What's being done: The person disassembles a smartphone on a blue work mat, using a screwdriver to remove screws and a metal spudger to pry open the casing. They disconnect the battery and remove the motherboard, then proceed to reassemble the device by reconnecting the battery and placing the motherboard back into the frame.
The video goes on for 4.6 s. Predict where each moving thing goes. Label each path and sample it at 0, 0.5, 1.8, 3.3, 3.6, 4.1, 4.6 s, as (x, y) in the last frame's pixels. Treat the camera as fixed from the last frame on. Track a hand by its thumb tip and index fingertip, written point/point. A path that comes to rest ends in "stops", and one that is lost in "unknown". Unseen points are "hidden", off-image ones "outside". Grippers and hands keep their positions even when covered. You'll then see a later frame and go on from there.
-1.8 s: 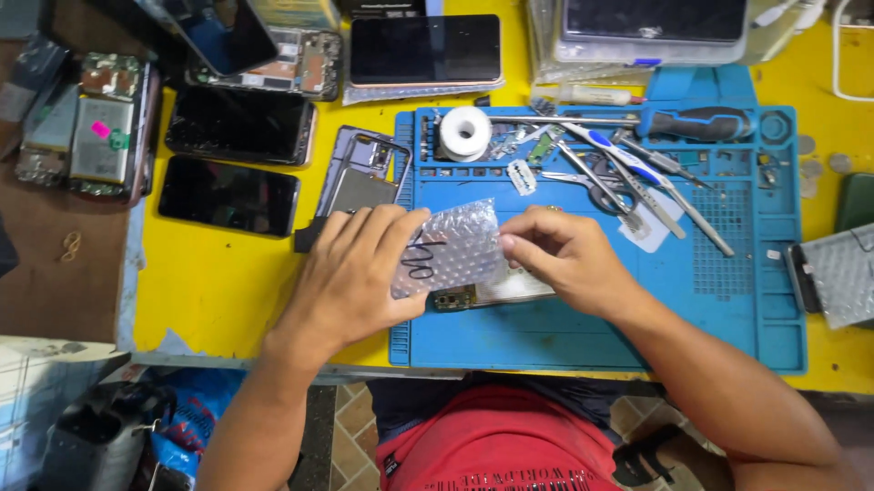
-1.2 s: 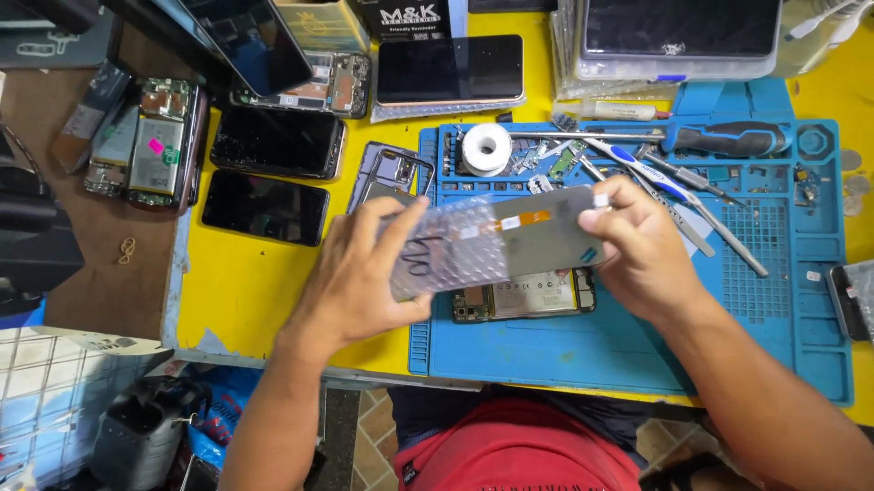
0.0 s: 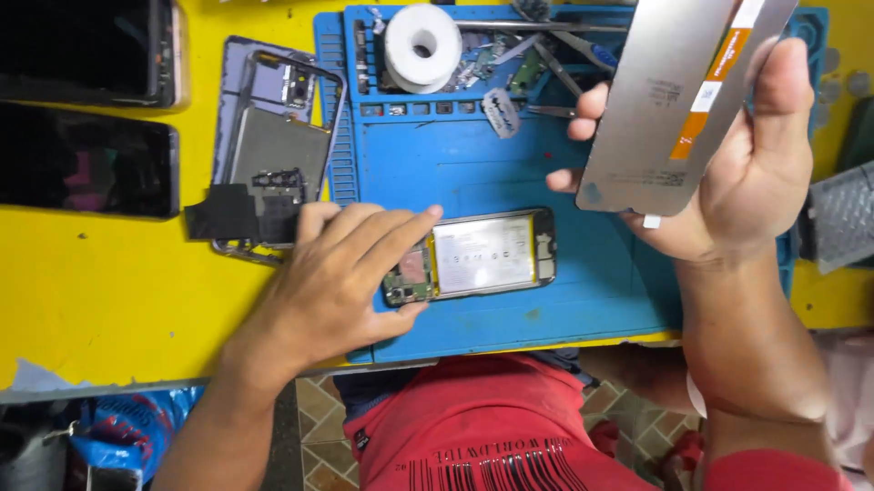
replacement phone screen with orange flex cable: (683, 95) (591, 271) (626, 236) (639, 240) stops
left hand: (419, 301)/(434, 216) (411, 266)/(442, 207) (428, 284)/(432, 256) (399, 296)/(415, 285) (400, 298)/(401, 287) stops
right hand: (803, 62)/(632, 61) (556, 332)/(558, 180) (493, 302)/(481, 278) (443, 285)/(422, 268) (444, 285)/(423, 267) (441, 282)/(419, 266) (438, 293)/(423, 270)

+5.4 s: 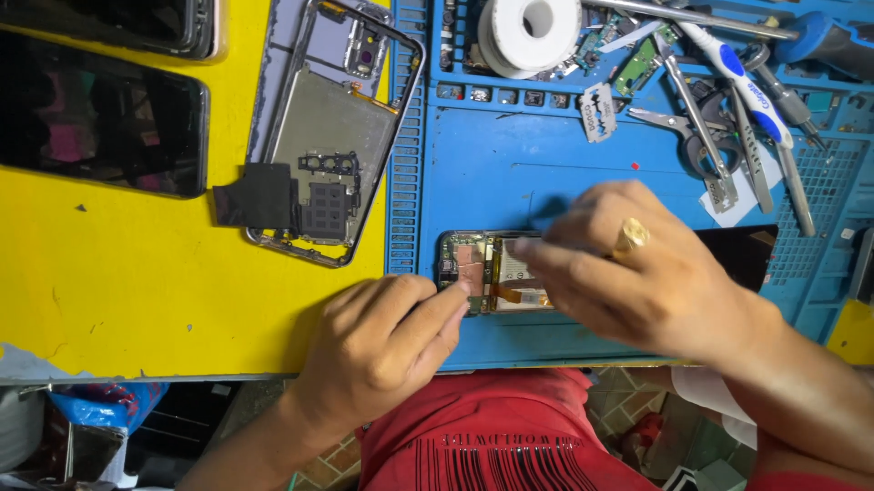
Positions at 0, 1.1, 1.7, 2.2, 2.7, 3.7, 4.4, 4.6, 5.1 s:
opened smartphone body with white battery: (527, 273) (546, 275) (539, 272) (532, 271) (530, 271) (546, 272) (542, 270) (537, 272) (518, 276)
left hand: (456, 294)/(464, 289) (499, 292)/(476, 288) (494, 272)/(473, 280) (478, 270)/(479, 261) (453, 266)/(465, 256) (503, 271)/(487, 268) (475, 276)/(477, 262) (467, 273)/(470, 259) (476, 337)/(461, 225)
right hand: (533, 276)/(523, 246) (555, 269)/(543, 249) (530, 284)/(513, 262) (533, 283)/(502, 267) (514, 281)/(501, 274) (565, 267)/(542, 259) (516, 287)/(509, 274) (515, 286)/(504, 274) (510, 279)/(504, 262)

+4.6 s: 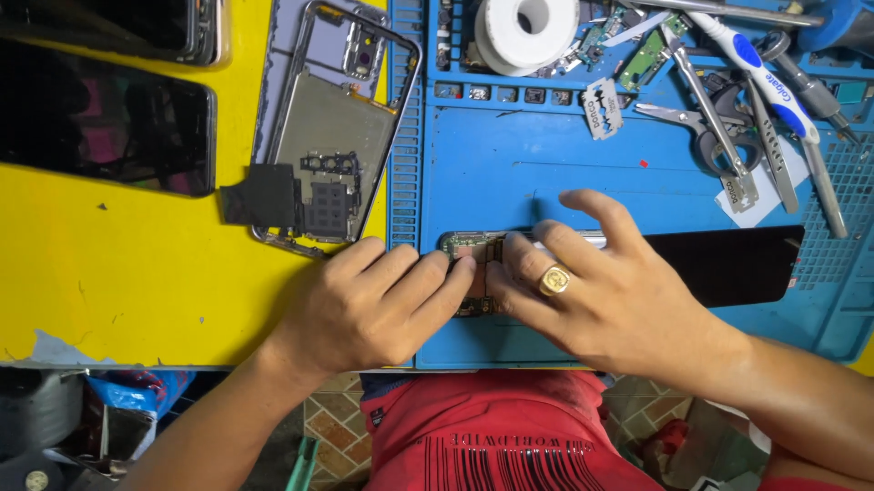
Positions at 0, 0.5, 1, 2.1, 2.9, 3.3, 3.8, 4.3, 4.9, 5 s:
replacement phone screen with orange flex cable: (713, 267) (713, 267) (713, 267) (713, 267) (713, 267) (713, 267) (731, 268) (730, 257) stops
opened smartphone body with white battery: (531, 274) (516, 277) (530, 301) (547, 317) (547, 306) (534, 275) (545, 247) (543, 244) (547, 242) (554, 245)
left hand: (459, 274)/(463, 260) (475, 337)/(457, 225) (508, 347)/(487, 263) (543, 365)/(515, 279) (531, 349)/(508, 275) (476, 322)/(471, 229) (477, 292)/(475, 193) (479, 283)/(481, 238) (488, 284)/(503, 237) (492, 283)/(504, 249)
right hand: (509, 287)/(499, 275) (505, 281)/(498, 263) (531, 306)/(530, 283) (533, 316)/(542, 289) (527, 308)/(532, 274) (598, 296)/(603, 217) (651, 313)/(656, 231) (651, 300)/(653, 226) (704, 191)/(729, 145) (722, 169)/(743, 137)

